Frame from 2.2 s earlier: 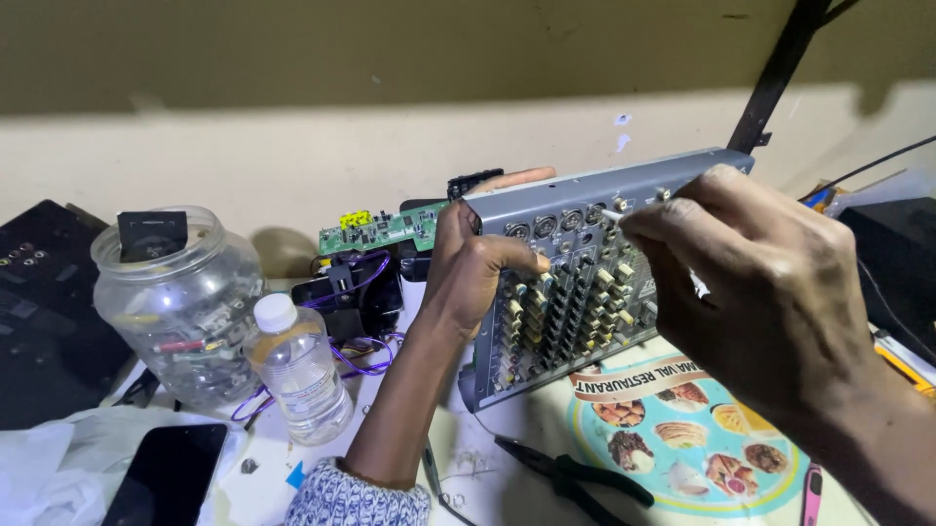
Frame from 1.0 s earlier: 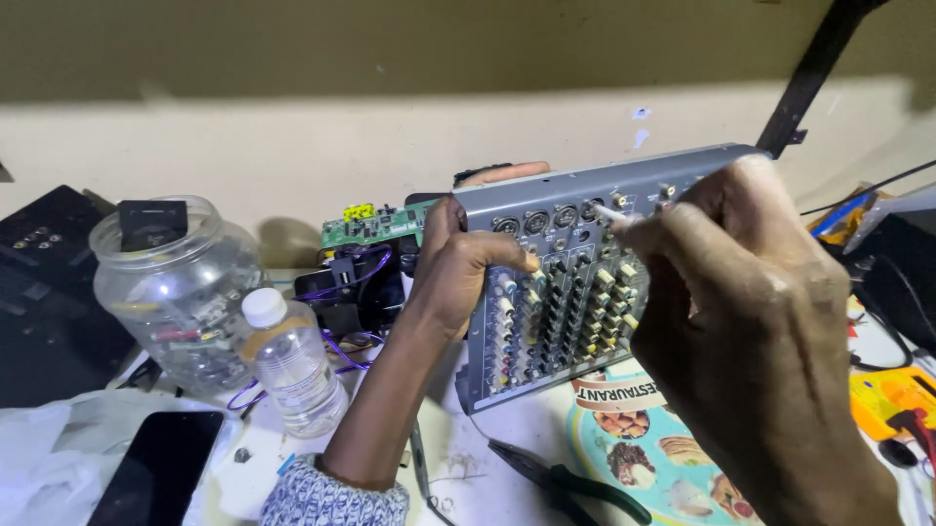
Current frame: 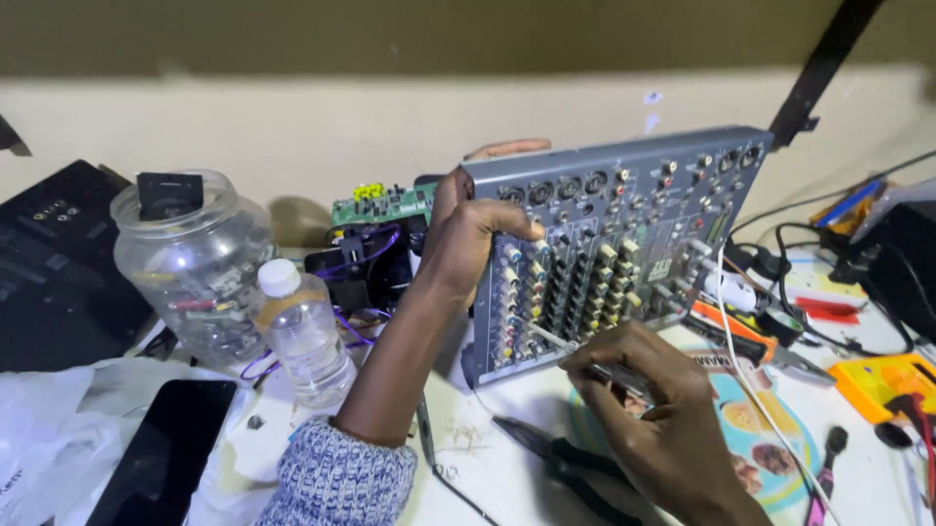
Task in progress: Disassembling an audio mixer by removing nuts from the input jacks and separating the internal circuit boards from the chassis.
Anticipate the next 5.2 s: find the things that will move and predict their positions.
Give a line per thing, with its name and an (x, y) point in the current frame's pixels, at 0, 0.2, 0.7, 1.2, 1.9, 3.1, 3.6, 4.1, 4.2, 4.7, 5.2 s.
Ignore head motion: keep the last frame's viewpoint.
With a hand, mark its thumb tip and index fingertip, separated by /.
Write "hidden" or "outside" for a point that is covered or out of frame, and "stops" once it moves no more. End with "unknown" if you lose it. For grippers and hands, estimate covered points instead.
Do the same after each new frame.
clear-handled tester screwdriver: (588, 359) (547, 400) (538, 410) (538, 410) (538, 410) (641, 272) (672, 217) (668, 212) (658, 210) (657, 225) (619, 202)
left hand: (534, 232)/(542, 151) (540, 234)/(547, 152) (537, 227)/(512, 156) (535, 230)/(474, 167) (534, 230)/(497, 184) (510, 234)/(511, 152) (511, 231)/(509, 161) (511, 227)/(470, 177) (511, 229)/(462, 176) (508, 237)/(541, 155) (508, 232)/(527, 149)
right hand: (580, 374)/(570, 375) (556, 439)/(530, 435) (574, 399)/(562, 382) (621, 239)/(621, 228) (617, 189)/(623, 211) (671, 298)/(647, 275) (673, 219)/(687, 214) (667, 225)/(682, 215) (668, 221)/(669, 228) (660, 236)/(669, 242) (670, 230)/(641, 238)

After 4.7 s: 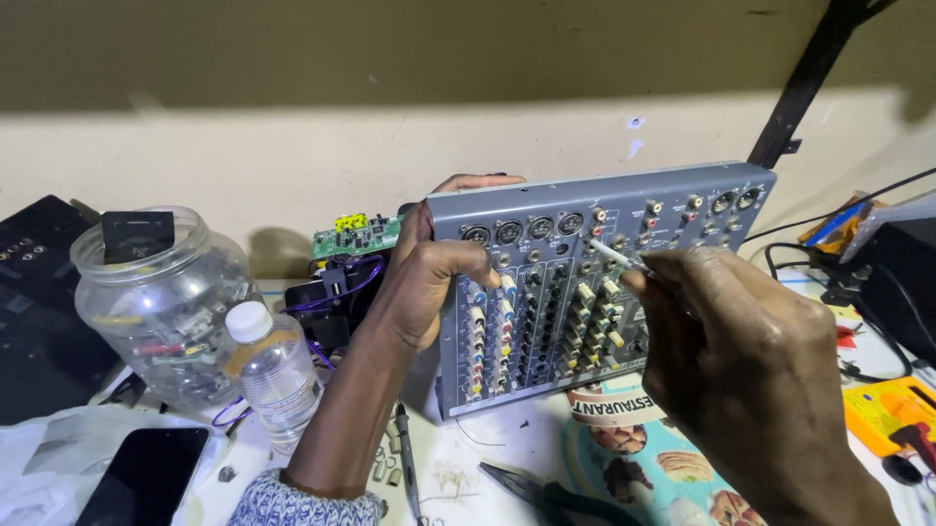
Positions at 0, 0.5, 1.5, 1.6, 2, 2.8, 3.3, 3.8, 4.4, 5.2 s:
gray audio mixer: (585, 288) (578, 280) (590, 293) (590, 296) (585, 293) (600, 309) (586, 308) (586, 304) stops
clear-handled tester screwdriver: (638, 267) (594, 244) (639, 265) (634, 271) (610, 251) (666, 318) (602, 290) (621, 297) (603, 301) (596, 292)
left hand: (484, 277)/(518, 191) (485, 271)/(504, 184) (505, 287)/(511, 261) (506, 298)/(533, 245) (497, 290)/(532, 204) (517, 325)/(543, 269) (500, 318)/(488, 313) (501, 298)/(508, 309) (501, 287)/(506, 295) (506, 285)/(500, 296)
right hand: (643, 276)/(652, 282) (652, 270)/(622, 279) (652, 300)/(662, 292) (655, 325)/(671, 301) (696, 303)/(646, 278) (681, 311)/(658, 288) (695, 357)/(630, 283) (652, 294)/(648, 276) (634, 303)/(618, 273) (632, 281)/(637, 311)

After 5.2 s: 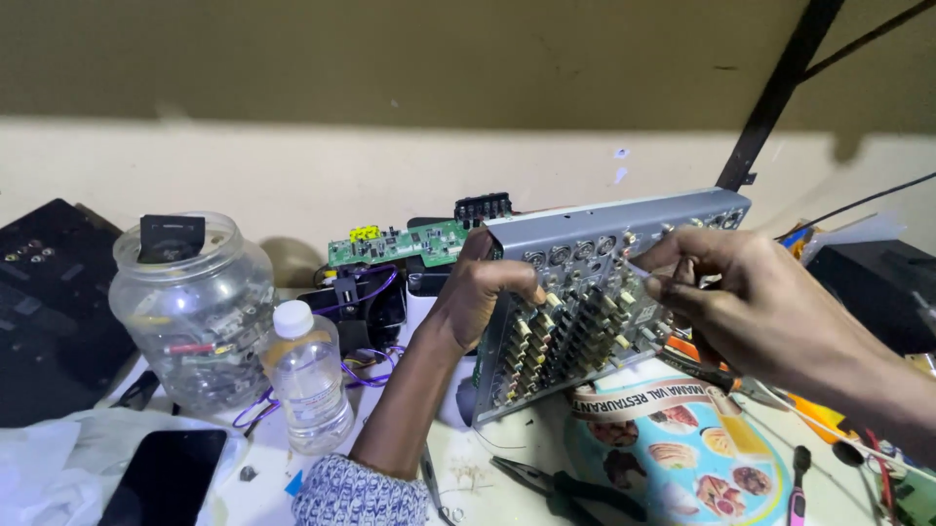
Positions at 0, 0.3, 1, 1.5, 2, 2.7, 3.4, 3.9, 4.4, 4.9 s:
gray audio mixer: (603, 298) (600, 298) (601, 294) (604, 300) (590, 294) (606, 291) (615, 294) (625, 295) stops
clear-handled tester screwdriver: (646, 276) (631, 266) (641, 266) (652, 278) (639, 387) (640, 419) stops
green-handled needle-nose pliers: (562, 489) (562, 489) (562, 489) (562, 489) (562, 489) (571, 479) (678, 357) (675, 330) (718, 324) (701, 331)
left hand: (535, 284)/(528, 295) (533, 289)/(530, 306) (531, 287)/(531, 299) (534, 289)/(536, 302) (531, 274)/(480, 229) (531, 290)/(495, 256) (539, 290)/(524, 260) (546, 304)/(535, 297) (542, 295)/(539, 314) (544, 290)/(544, 302)
right hand: (645, 280)/(647, 307) (684, 306)/(648, 293) (647, 269)/(643, 258) (676, 318)/(645, 279) (604, 401)/(593, 376) (575, 504)/(595, 482) (669, 363)/(658, 417) (668, 342)/(672, 397) (688, 339)/(703, 386) (671, 350)/(679, 407)

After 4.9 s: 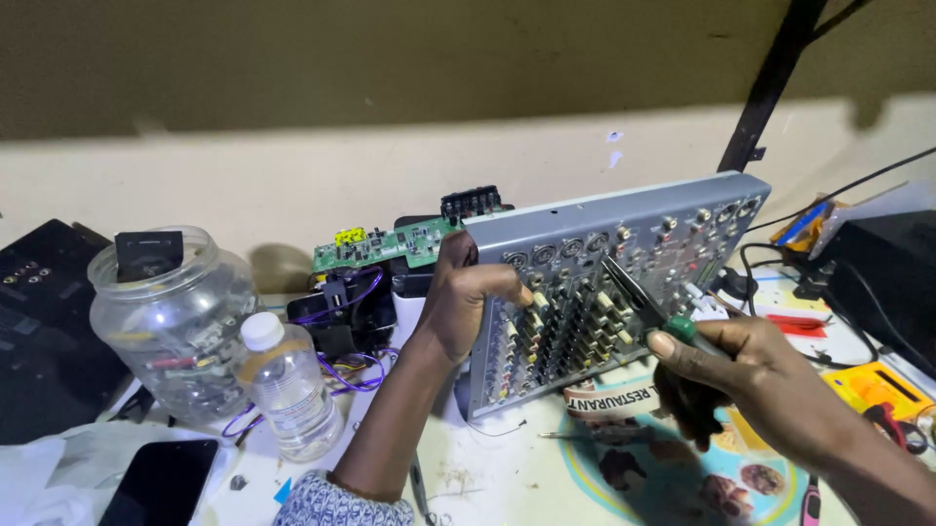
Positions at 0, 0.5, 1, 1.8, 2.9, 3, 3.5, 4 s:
clear-handled tester screwdriver: (603, 435) (603, 435) (660, 292) (611, 288) (613, 283) (617, 281) (621, 292) (629, 287)
green-handled needle-nose pliers: (676, 327) (542, 479) (532, 478) stops
left hand: (517, 287)/(519, 299) (519, 292)/(507, 296) (520, 300)/(510, 284) (519, 288)/(517, 289) (525, 285)/(520, 296) (524, 283)/(522, 291) (525, 279)/(537, 286) (525, 276)/(536, 285)
right hand: (652, 346)/(663, 406) (530, 501)/(554, 469) (608, 257)/(614, 262) (610, 252)/(615, 267) (618, 243)/(627, 262) (616, 250)/(620, 257) (604, 245)/(622, 272) (611, 251)/(622, 258)

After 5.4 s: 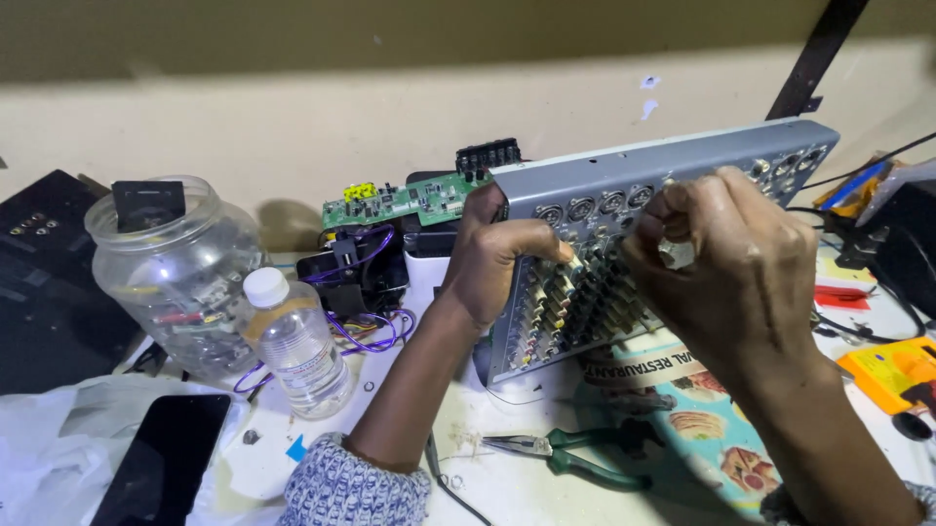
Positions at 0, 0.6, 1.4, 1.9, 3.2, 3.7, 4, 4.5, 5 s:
clear-handled tester screwdriver: (673, 251) (646, 325) (618, 400) stops
left hand: (551, 234)/(562, 247) (551, 236)/(568, 246) (551, 225)/(563, 262) (551, 228)/(565, 259) (528, 246)/(548, 222) (545, 232)/(564, 212) (537, 233)/(556, 215) (491, 263)/(505, 247) (538, 205)/(552, 183)
right hand: (650, 221)/(675, 226) (601, 414)/(556, 394) (451, 474)/(439, 474) (462, 490)/(486, 488) (640, 222)/(668, 153) (659, 235)/(687, 174) stops

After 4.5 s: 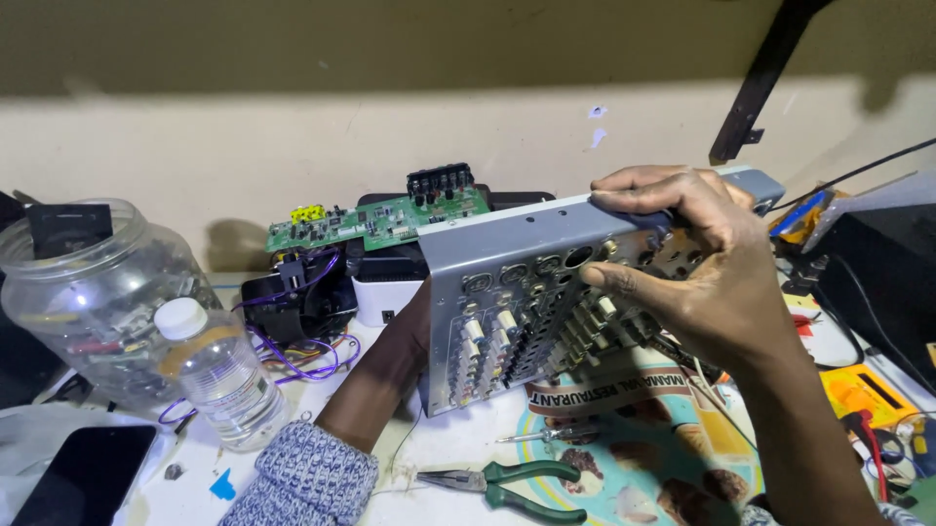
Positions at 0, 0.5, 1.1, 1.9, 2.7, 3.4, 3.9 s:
gray audio mixer: (570, 292) (568, 294) (578, 306) (642, 273) (808, 148) (820, 167) (722, 167)
long narrow green circuit board with potentiometers: hidden hidden (433, 162) (140, 159) (209, 151) (237, 161) (216, 164)
left hand: (445, 289)/(460, 273) (480, 236)/(497, 214) (414, 179)/(414, 156) (86, 156)/(120, 78) (174, 173)/(217, 108) (191, 195)/(245, 121) (155, 174)/(209, 99)
right hand: (582, 279)/(609, 210) (579, 279)/(604, 212) (564, 320)/(599, 207) (674, 297)/(728, 203) outside (875, 160)/outside (911, 183)/outside

